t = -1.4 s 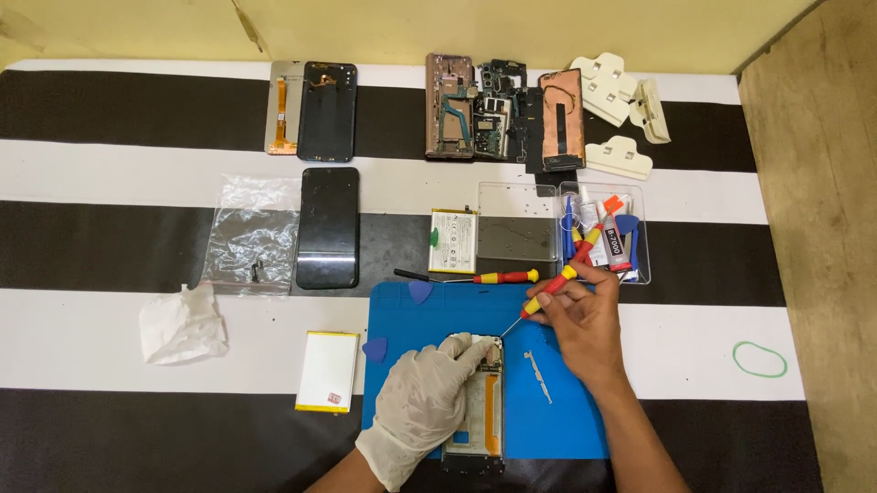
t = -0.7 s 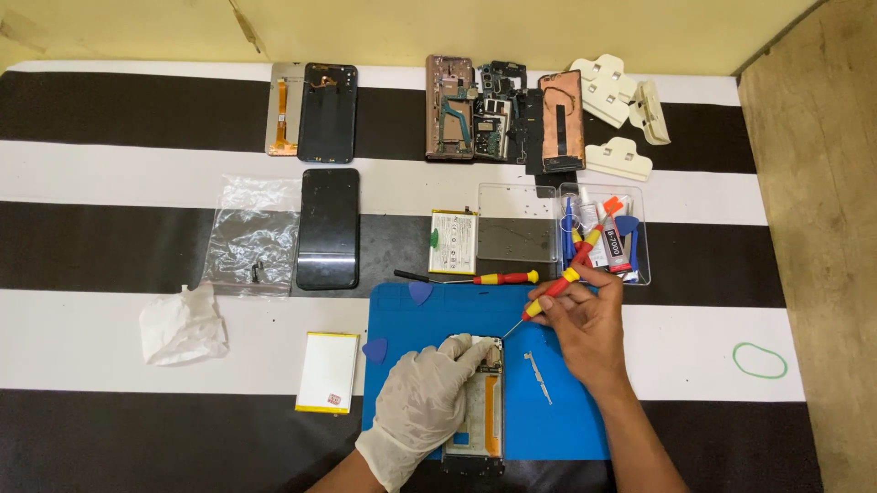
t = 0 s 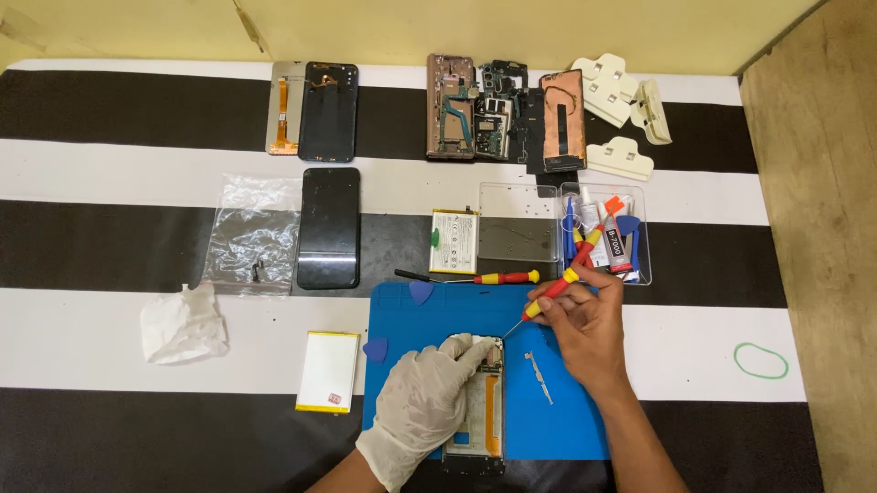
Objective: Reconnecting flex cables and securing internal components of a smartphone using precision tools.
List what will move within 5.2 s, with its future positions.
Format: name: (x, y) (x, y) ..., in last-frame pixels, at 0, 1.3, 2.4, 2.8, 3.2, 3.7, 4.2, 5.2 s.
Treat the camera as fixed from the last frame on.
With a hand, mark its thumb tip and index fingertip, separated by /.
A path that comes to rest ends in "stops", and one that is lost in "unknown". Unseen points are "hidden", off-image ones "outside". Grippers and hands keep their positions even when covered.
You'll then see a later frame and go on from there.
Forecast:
red and yellow precision screwdriver: (545, 297) (544, 300) (541, 307) (539, 307) (532, 316) (516, 332) stops
right hand: (542, 304)/(569, 273) (540, 311)/(568, 277) (538, 318)/(562, 283) (537, 318)/(561, 282) (524, 320)/(520, 315) (519, 344)/(523, 323) (506, 353)/(532, 314) (500, 358)/(521, 317)

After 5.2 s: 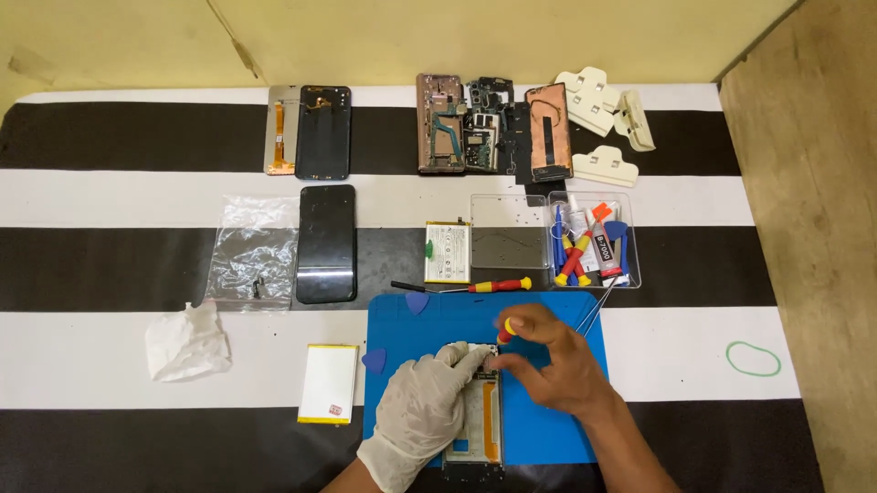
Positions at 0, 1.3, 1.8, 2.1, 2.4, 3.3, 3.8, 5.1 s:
right hand: (493, 365)/(510, 324) (511, 340)/(520, 321) (507, 340)/(514, 322) (503, 339)/(512, 322) (509, 335)/(521, 324) (509, 340)/(512, 326) stops

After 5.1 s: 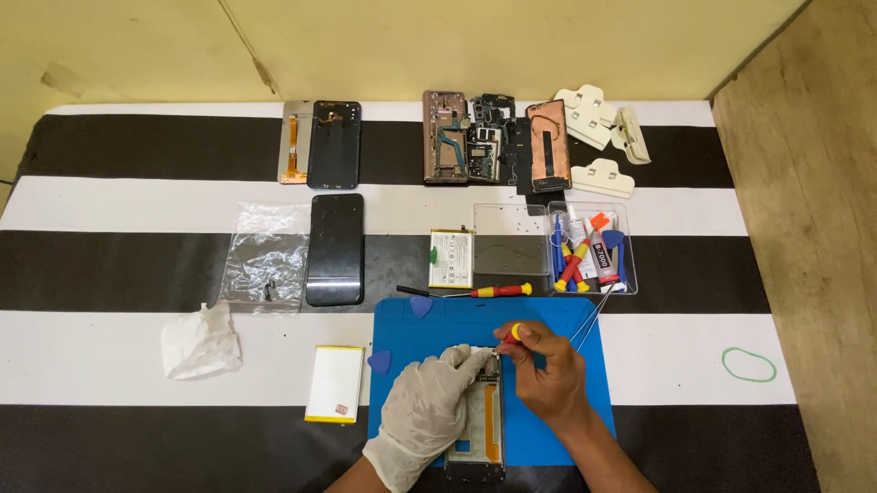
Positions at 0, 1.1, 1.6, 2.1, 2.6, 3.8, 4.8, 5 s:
red and yellow precision screwdriver: (508, 341) (526, 342) (525, 342) (524, 343) (518, 345) stops
left hand: (474, 386)/(484, 348) (475, 389)/(484, 350) (471, 388)/(484, 350) (473, 385)/(485, 349) (475, 387)/(484, 348) (447, 359)/(455, 335) (432, 359)/(447, 337) (434, 359)/(448, 339)
right hand: (506, 345)/(520, 334) (526, 343)/(521, 334) (525, 344)/(522, 326) (524, 345)/(517, 335) (508, 360)/(515, 333) (514, 359)/(522, 346) (514, 357)/(524, 355) (518, 358)/(521, 343)

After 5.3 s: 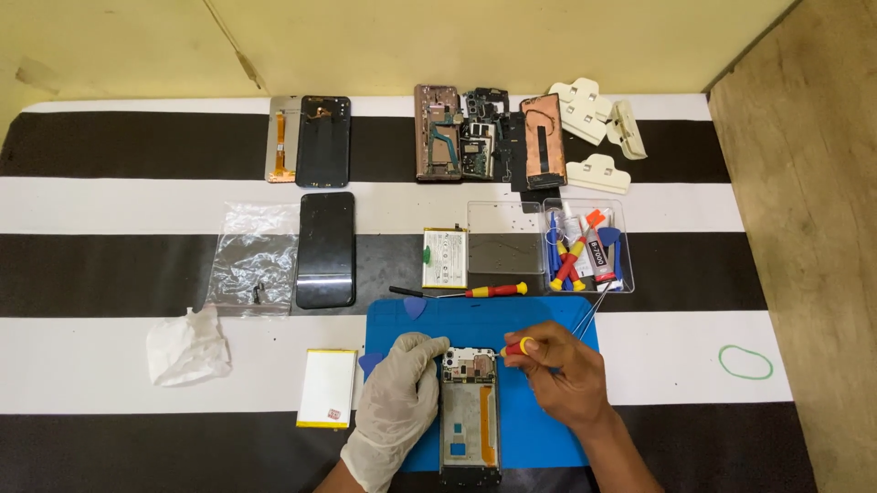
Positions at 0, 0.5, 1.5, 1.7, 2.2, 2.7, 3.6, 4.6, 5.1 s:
red and yellow precision screwdriver: (513, 349) (513, 350) (509, 347) (514, 342) (512, 349) (591, 343) (584, 337) (530, 308) (489, 311)
right hand: (513, 362)/(522, 343) (514, 364)/(521, 344) (511, 368)/(516, 341) (513, 356)/(524, 336) (518, 356)/(521, 342) (592, 348)/(613, 327) (580, 346)/(623, 332) (529, 310)/(564, 283) (486, 313)/(516, 286)

